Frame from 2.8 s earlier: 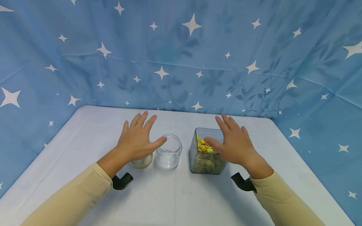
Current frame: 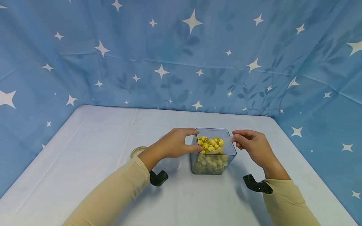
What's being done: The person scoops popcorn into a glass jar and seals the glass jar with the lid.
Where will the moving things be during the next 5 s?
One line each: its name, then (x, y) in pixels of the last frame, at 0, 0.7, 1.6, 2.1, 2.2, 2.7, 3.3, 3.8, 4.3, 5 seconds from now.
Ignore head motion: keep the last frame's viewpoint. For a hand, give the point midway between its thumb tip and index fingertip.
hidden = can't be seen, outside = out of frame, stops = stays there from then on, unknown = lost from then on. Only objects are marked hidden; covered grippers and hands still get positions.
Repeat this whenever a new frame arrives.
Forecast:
translucent plastic scoop: (219, 144) (220, 142) (219, 141) (221, 139) (221, 139) (224, 138) (225, 137) (226, 136) (224, 133) (211, 133)
right hand: (236, 135) (242, 133) (241, 134) (245, 132) (245, 132) (248, 131) (250, 131) (252, 130) (251, 129) (238, 128)

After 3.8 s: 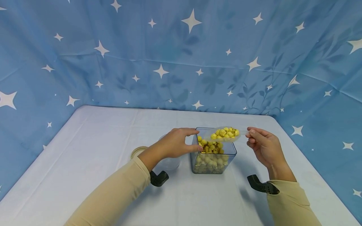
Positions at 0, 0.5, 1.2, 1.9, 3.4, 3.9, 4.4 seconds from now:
translucent plastic scoop: (226, 135) (224, 133) (211, 132) (198, 132) (191, 135) stops
left hand: (204, 141) (200, 136) (179, 138) (173, 143) stops
right hand: (252, 130) (251, 128) (238, 127) (226, 125) (215, 124) stops

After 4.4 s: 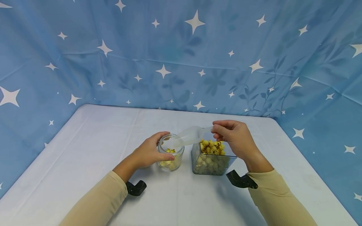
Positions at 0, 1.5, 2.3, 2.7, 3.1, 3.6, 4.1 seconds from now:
translucent plastic scoop: (192, 135) (236, 137) (230, 139) (228, 140) (226, 141) (223, 145) (222, 146)
left hand: (175, 145) (208, 138) unknown
right hand: (216, 125) (261, 134) (249, 129) (243, 130) (239, 128) (238, 131) (235, 133)

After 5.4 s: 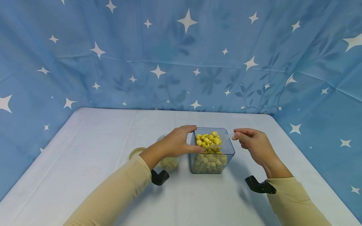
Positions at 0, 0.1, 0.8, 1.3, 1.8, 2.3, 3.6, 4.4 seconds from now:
translucent plastic scoop: (216, 141) (216, 141) (220, 136) (223, 133) (222, 130) (210, 128) (188, 134) (188, 134)
right hand: (237, 132) (238, 132) (245, 130) (250, 128) (248, 125) (237, 121) (213, 123) (212, 123)

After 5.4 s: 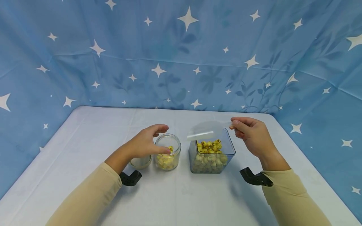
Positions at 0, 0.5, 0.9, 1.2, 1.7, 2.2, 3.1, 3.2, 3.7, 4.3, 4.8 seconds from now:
translucent plastic scoop: (206, 131) (224, 132) (222, 134) (222, 135) (218, 142) (216, 145) (214, 145) (215, 144) (215, 141) (215, 139) (217, 136)
left hand: (173, 139) (189, 131) (205, 135) (205, 138) stops
right hand: (235, 121) (250, 122) (247, 121) (244, 121) (232, 128) (226, 133) (229, 131) (231, 131) (236, 130) (238, 130) (242, 129)

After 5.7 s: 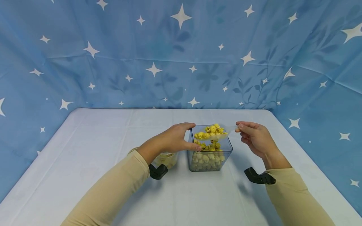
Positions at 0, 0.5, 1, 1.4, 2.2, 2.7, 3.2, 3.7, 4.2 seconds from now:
translucent plastic scoop: (215, 133) (217, 130) (216, 128) (209, 124) (190, 128) (187, 130) stops
right hand: (240, 125) (242, 122) (241, 121) (236, 118) (218, 118) (214, 119) (212, 120) stops

